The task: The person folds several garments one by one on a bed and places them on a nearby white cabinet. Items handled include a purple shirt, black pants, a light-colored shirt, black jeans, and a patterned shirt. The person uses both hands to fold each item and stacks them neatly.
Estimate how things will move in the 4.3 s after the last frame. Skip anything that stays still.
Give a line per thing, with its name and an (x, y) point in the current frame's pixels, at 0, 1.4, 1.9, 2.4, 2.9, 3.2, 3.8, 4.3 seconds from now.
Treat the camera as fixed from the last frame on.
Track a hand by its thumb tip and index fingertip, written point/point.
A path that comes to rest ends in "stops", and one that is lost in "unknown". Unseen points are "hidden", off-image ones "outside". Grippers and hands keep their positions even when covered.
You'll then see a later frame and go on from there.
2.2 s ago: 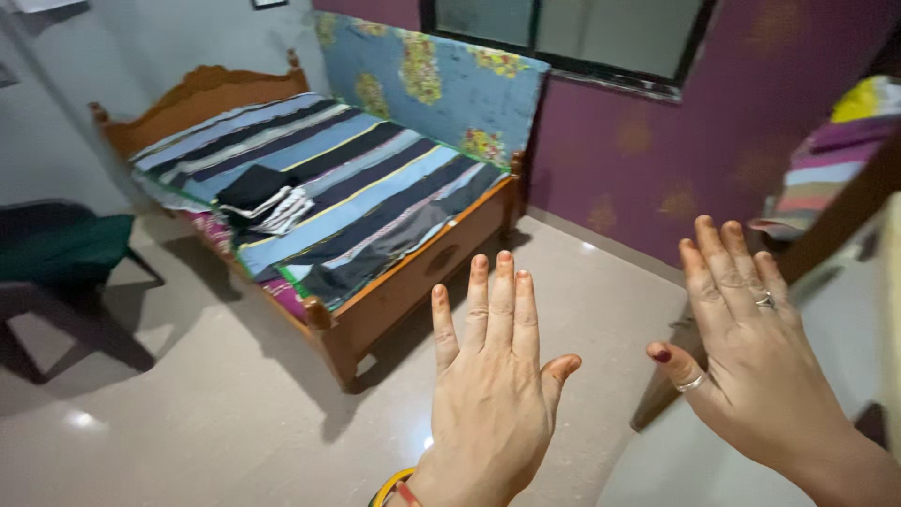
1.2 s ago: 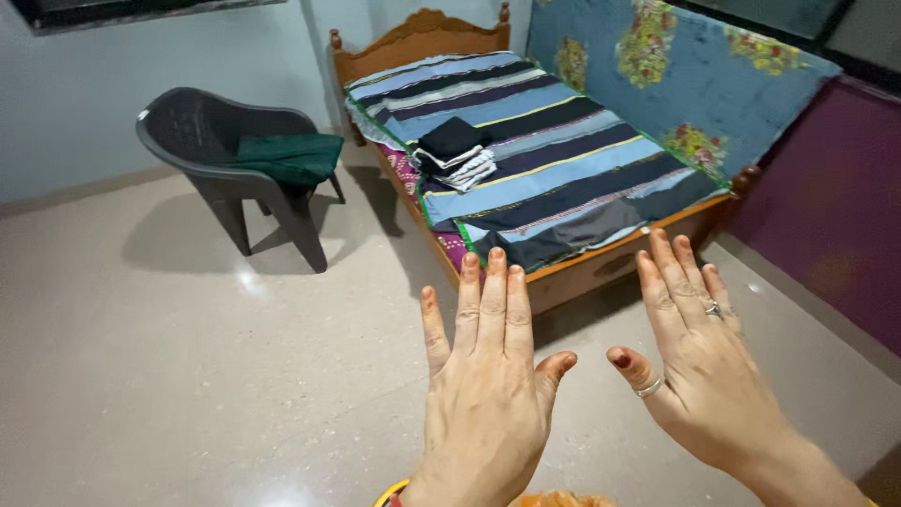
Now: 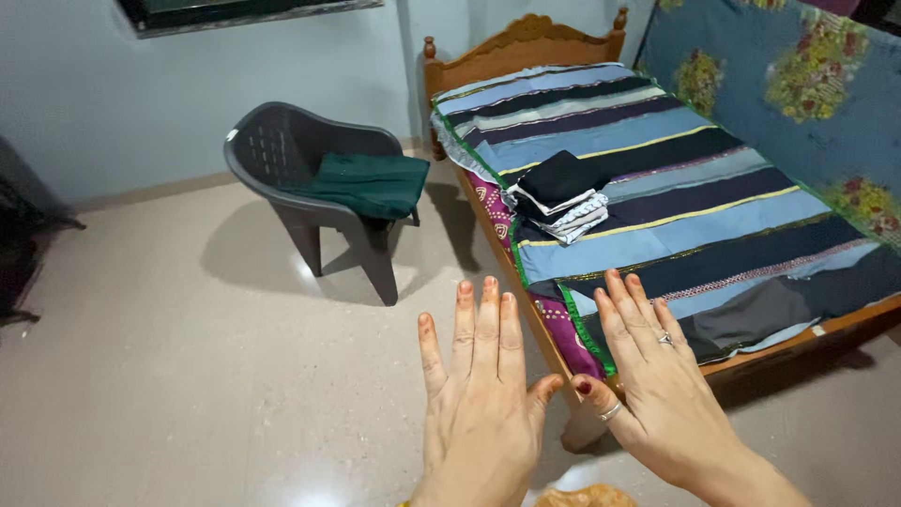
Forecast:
folded black pants: (560, 179) (560, 179) (560, 179) (560, 179) (560, 179) (560, 179) (560, 179) (674, 242)
left hand: (559, 383)/(500, 297) (576, 207)/(549, 151) (615, 165)/(598, 116) (643, 162)/(634, 119) (647, 201)/(646, 171) (631, 217)/(637, 191) (607, 296)/(603, 281) (620, 314)/(609, 299)
right hand: (577, 383)/(604, 290) (593, 216)/(620, 174) (653, 189)/(692, 156) (675, 185)/(712, 165) (680, 231)/(721, 224) (664, 240)/(702, 242) (626, 316)/(649, 337) (643, 328)/(666, 351)

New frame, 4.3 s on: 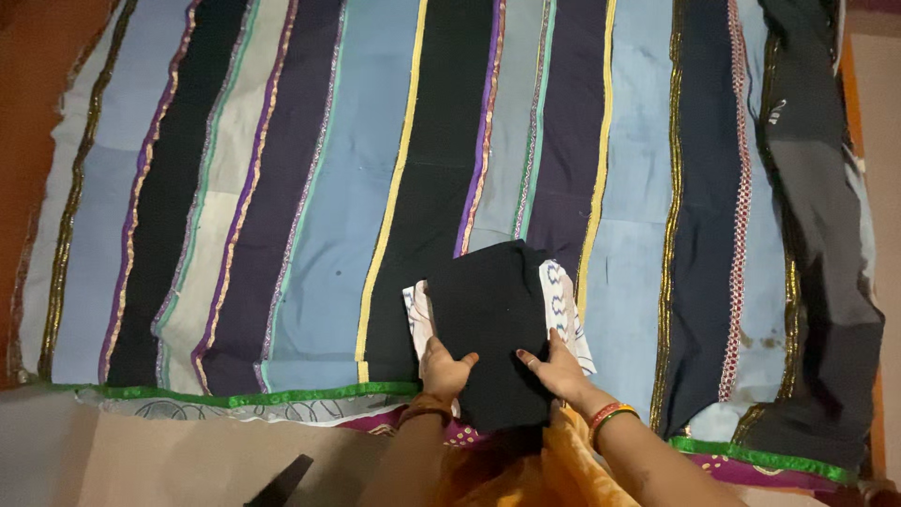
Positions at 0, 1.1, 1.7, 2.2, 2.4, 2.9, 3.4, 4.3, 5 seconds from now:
folded black pants: (490, 331) (484, 347) (459, 460) hidden hidden hidden hidden hidden hidden
left hand: (474, 355)/(435, 338) (473, 379)/(444, 356) (474, 367)/(439, 348) (489, 398)/(470, 347) (510, 424)/(488, 358) outside/(649, 484) outside unknown
right hand: (520, 353)/(550, 328) (513, 381)/(534, 350) (502, 392)/(520, 360) (547, 397)/(597, 345) (589, 431)/(652, 360) outside outside unknown

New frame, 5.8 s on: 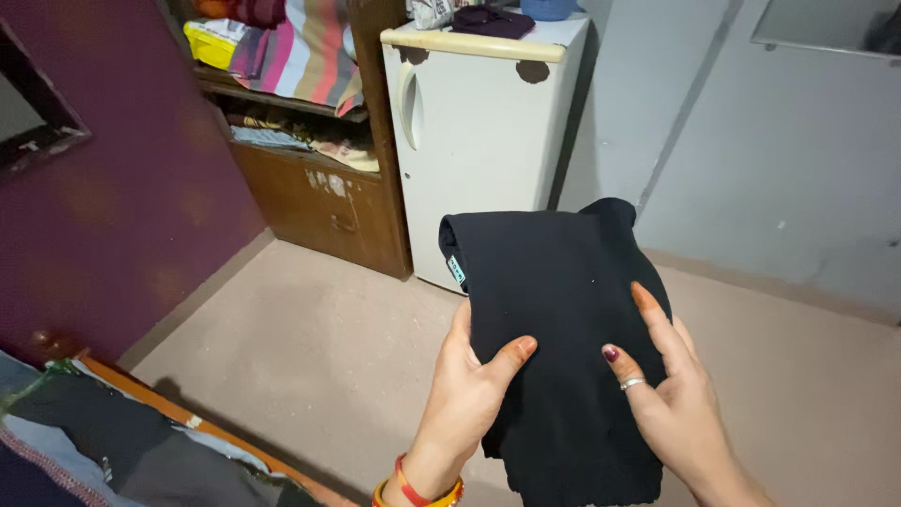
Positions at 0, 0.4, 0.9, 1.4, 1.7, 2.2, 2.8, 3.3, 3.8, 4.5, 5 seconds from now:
folded black pants: (558, 345) (628, 239) (611, 156) (553, 49) (527, 13) outside outside (504, 0) stops
left hand: (531, 341)/(510, 291) (595, 250)/(562, 216) (587, 178)/(553, 154) (536, 83)/(506, 67) (514, 50)/(491, 36) (509, 9)/outside outside (489, 23)/(460, 24) outside (483, 20)/(464, 9) (497, 9)/outside
right hand: (607, 350)/(637, 285) (650, 257)/(668, 208) (630, 184)/(642, 147) (580, 86)/(589, 46) (553, 48)/(557, 13) outside outside (500, 11)/outside (494, 8)/outside (486, 40)/(479, 16) (503, 21)/outside

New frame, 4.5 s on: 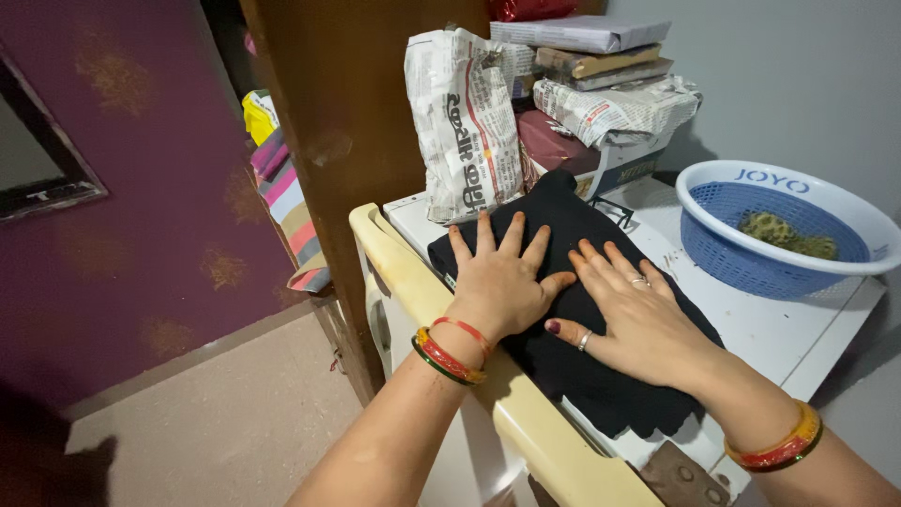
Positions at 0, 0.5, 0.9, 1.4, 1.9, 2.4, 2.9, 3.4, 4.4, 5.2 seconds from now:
left hand: (571, 277)/(544, 226) (574, 318)/(536, 245) (535, 479)/(503, 379) outside outside unknown
right hand: (555, 331)/(577, 251) (577, 365)/(601, 272) outside/(630, 386) outside outside outside unknown

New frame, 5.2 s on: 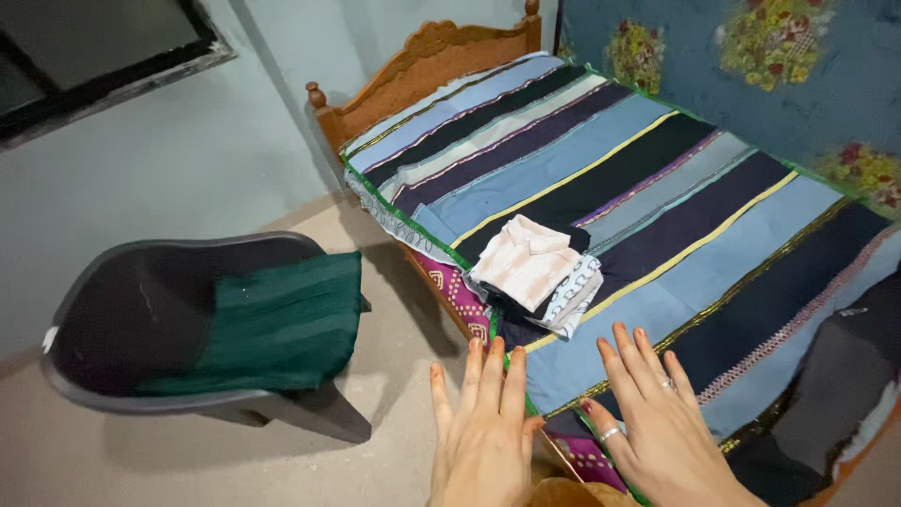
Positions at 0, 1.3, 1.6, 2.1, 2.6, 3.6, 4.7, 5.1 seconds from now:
white and peach collared shirt: (525, 262) (525, 262) (525, 262) (525, 262) (610, 248) (609, 248) (612, 179) (605, 109)
left hand: (538, 422)/(512, 350) (570, 299)/(573, 266) (560, 290)/(567, 266) (561, 315)/(555, 302) (563, 319)/(554, 303) (569, 328)/(558, 305) (588, 279)/(581, 257) (596, 256)/(589, 228)
right hand: (589, 405)/(605, 338) (615, 316)/(644, 290) (593, 315)/(619, 300) (603, 343)/(624, 345) (611, 328)/(619, 328) (599, 320)/(612, 309) (625, 312)/(640, 305) (651, 296)/(669, 285)

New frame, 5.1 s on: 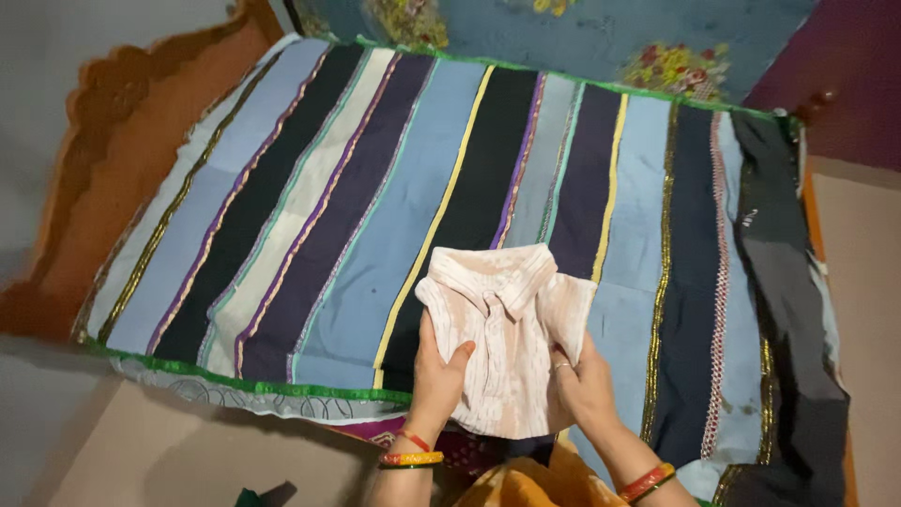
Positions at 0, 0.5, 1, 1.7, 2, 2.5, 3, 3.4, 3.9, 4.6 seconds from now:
white and peach collared shirt: (504, 339) (653, 393) outside outside hidden hidden hidden hidden hidden hidden
left hand: (470, 345)/(431, 304) (624, 424)/(564, 338) outside outside unknown
right hand: (558, 352)/(564, 322) (760, 447)/(776, 400) outside unknown

